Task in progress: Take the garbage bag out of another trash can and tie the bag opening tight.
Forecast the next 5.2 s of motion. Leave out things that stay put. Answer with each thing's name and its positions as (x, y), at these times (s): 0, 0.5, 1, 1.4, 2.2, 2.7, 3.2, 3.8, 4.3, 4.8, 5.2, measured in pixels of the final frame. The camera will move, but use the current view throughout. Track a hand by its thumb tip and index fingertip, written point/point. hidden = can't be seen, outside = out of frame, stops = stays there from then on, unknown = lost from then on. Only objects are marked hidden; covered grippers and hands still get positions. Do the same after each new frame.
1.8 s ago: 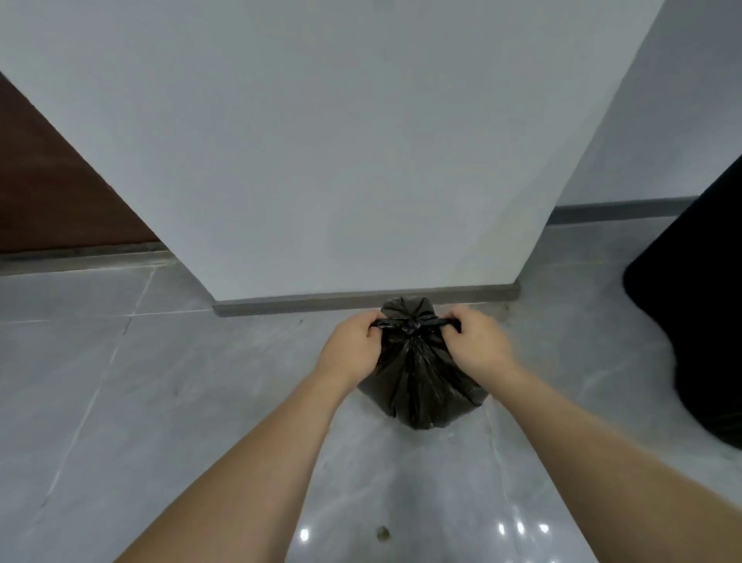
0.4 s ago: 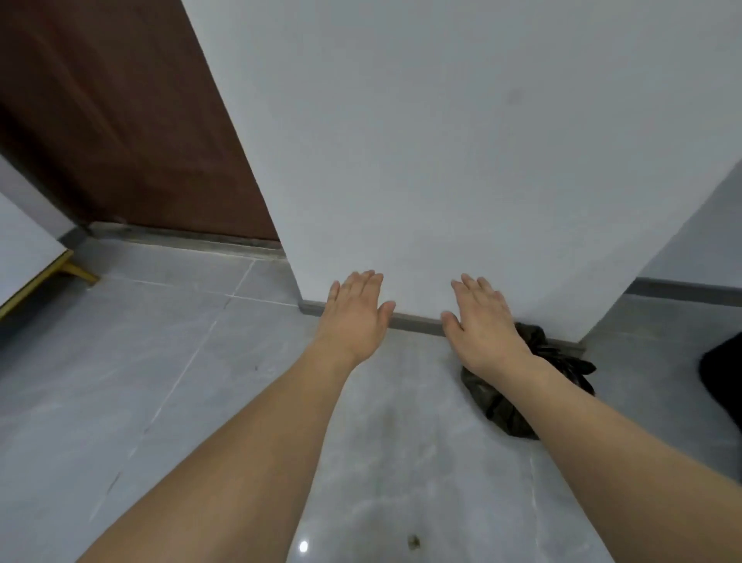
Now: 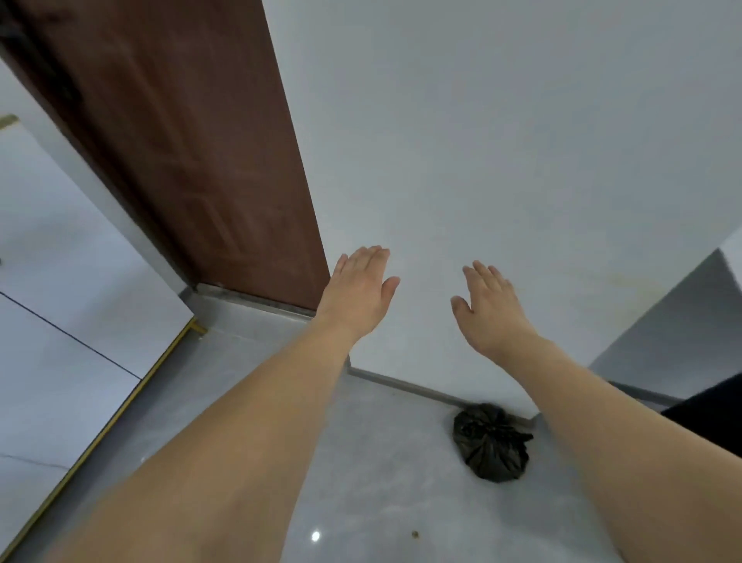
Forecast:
left hand: (390, 276)/(380, 250) outside unknown
right hand: (458, 293)/(469, 263) (517, 35)/outside outside unknown

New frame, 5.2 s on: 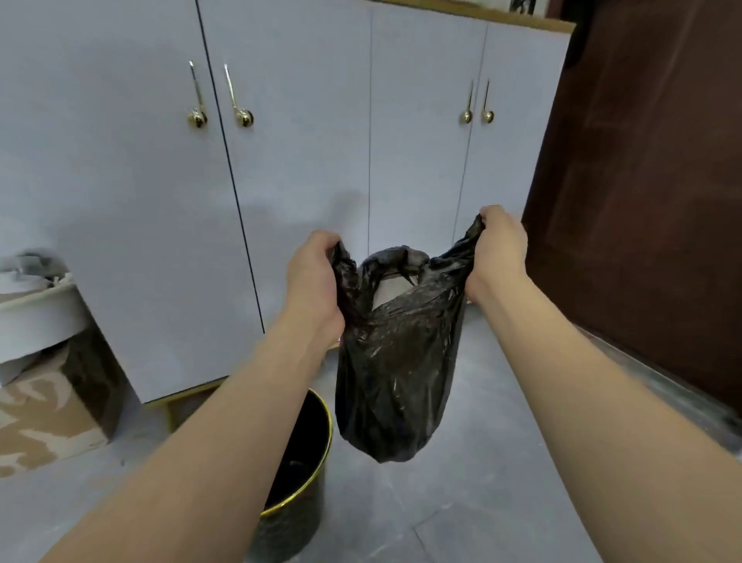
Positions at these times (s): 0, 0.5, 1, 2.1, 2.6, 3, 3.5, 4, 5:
black garbage bag: (398, 358) (453, 500) (457, 495) (451, 509) (442, 540) (450, 541) (453, 524) (438, 535) (430, 504)
left hand: (349, 243)/(343, 264) (418, 495)/(393, 512) (412, 465)/(415, 454) (425, 482)/(428, 474) outside/(381, 529) (391, 561)/outside (422, 549)/(394, 507) outside (379, 541)/(382, 532)
right hand: (481, 220)/(491, 228) (496, 416)/(483, 409) (534, 377)/(521, 372) (475, 515)/(453, 441) (521, 557)/(518, 542) (524, 561)/(525, 548) outside outside (470, 494)/(461, 497)

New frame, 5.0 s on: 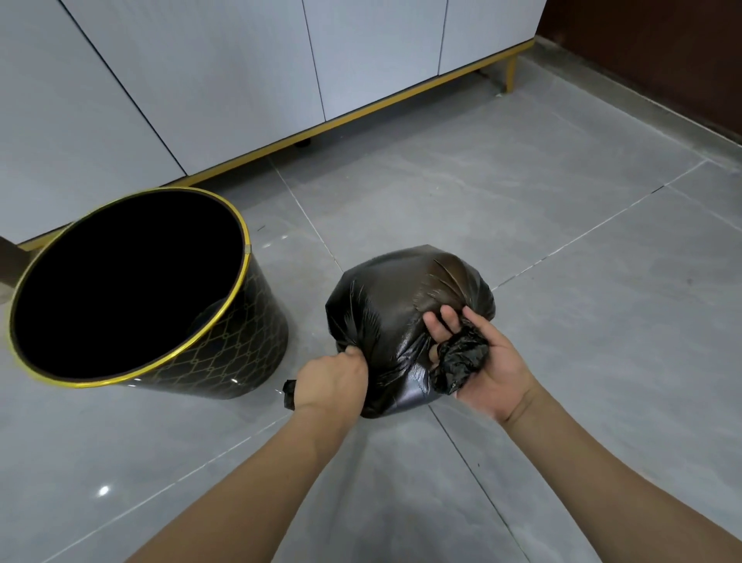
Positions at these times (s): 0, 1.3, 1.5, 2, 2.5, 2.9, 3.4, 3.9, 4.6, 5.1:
black garbage bag: (400, 325) (403, 337) (402, 339) (410, 356) (421, 370) (412, 378) (407, 393) (413, 388) (379, 388) (386, 396)
left hand: (338, 367)/(343, 356) (381, 406)/(361, 408) (374, 383)/(364, 380) (371, 329)/(347, 332) (372, 322)/(368, 324) (375, 308)/(371, 314) (375, 329)/(367, 347) (386, 330)/(383, 347) (379, 297)/(391, 306) (369, 313)/(383, 321)
right hand: (455, 310)/(442, 315) (462, 274)/(449, 260) (430, 316)/(412, 297) (410, 332)/(413, 343) (400, 352)/(416, 357) (441, 333)/(431, 342) (431, 328)/(425, 312) (443, 323)/(454, 329) (371, 380)/(373, 368) (416, 352)/(402, 317)

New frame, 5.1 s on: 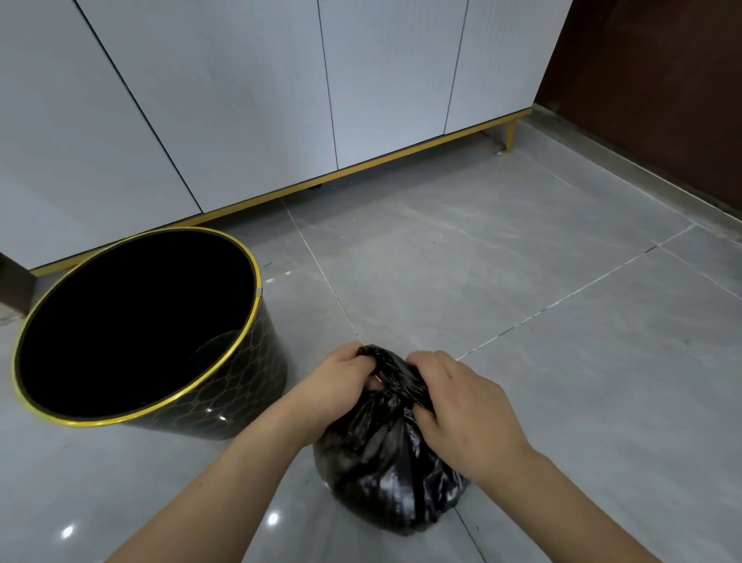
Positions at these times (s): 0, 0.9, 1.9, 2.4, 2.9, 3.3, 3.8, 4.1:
black garbage bag: (386, 450) (410, 464) (405, 439) (403, 438) (418, 459) (449, 455) stops
left hand: (372, 362)/(386, 370) (390, 428)/(394, 409) (387, 388)/(375, 385) (372, 420)/(353, 400) (381, 407)/(366, 437) (427, 418)/(406, 415) (389, 425)/(394, 441) (371, 426)/(376, 440)
right hand: (418, 405)/(405, 368) (431, 398)/(414, 413) (441, 385)/(491, 421) (438, 415)/(470, 444) (466, 369)/(465, 393) (456, 370)/(440, 381) (446, 428)/(425, 413) (426, 426)/(416, 425)

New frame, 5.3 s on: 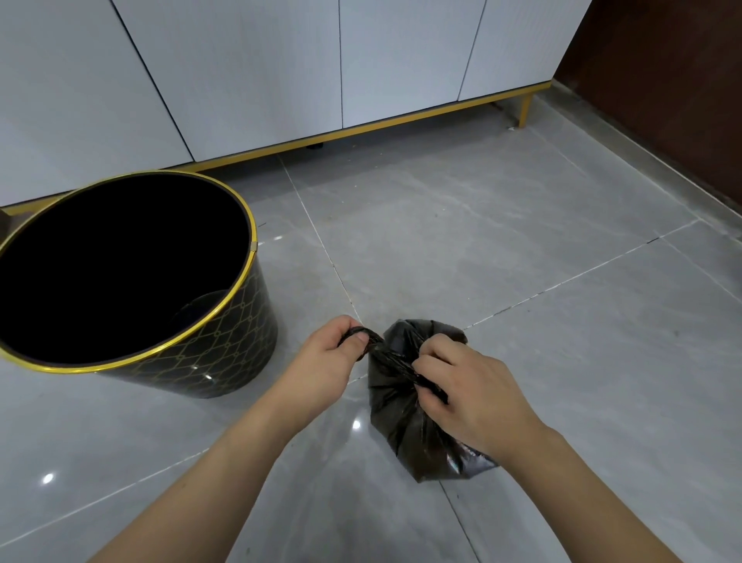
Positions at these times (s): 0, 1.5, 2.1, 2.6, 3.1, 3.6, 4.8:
black garbage bag: (417, 406) (422, 435) (425, 437) (428, 444) (427, 436) (429, 439) (422, 429)
left hand: (363, 331)/(376, 341) (410, 386)/(412, 378) (397, 375)/(401, 380) (412, 402)/(413, 382) (422, 386)/(419, 377) (423, 388)/(423, 373) (424, 383)/(400, 382)
right hand: (424, 387)/(421, 383) (422, 386)/(420, 384) (416, 383)/(417, 385) (444, 388)/(423, 393) (443, 373)/(427, 362) (437, 387)/(433, 366) (438, 369)/(423, 359)

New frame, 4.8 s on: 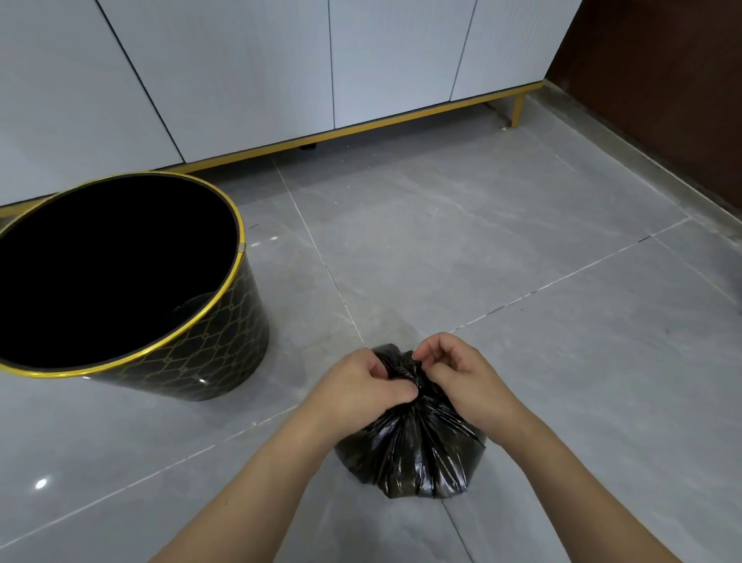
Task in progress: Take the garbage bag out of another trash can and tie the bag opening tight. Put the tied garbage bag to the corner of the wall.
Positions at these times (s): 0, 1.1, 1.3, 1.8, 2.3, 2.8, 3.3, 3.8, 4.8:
black garbage bag: (413, 430) (404, 414) (404, 409) (379, 297) hidden hidden hidden hidden hidden
left hand: (415, 383)/(391, 382) (370, 395)/(365, 376) (366, 378)/(370, 378) (330, 235)/(344, 223) unknown
right hand: (429, 369)/(414, 360) (426, 384)/(413, 370) (427, 377)/(424, 371) (415, 246)/(409, 251) unknown

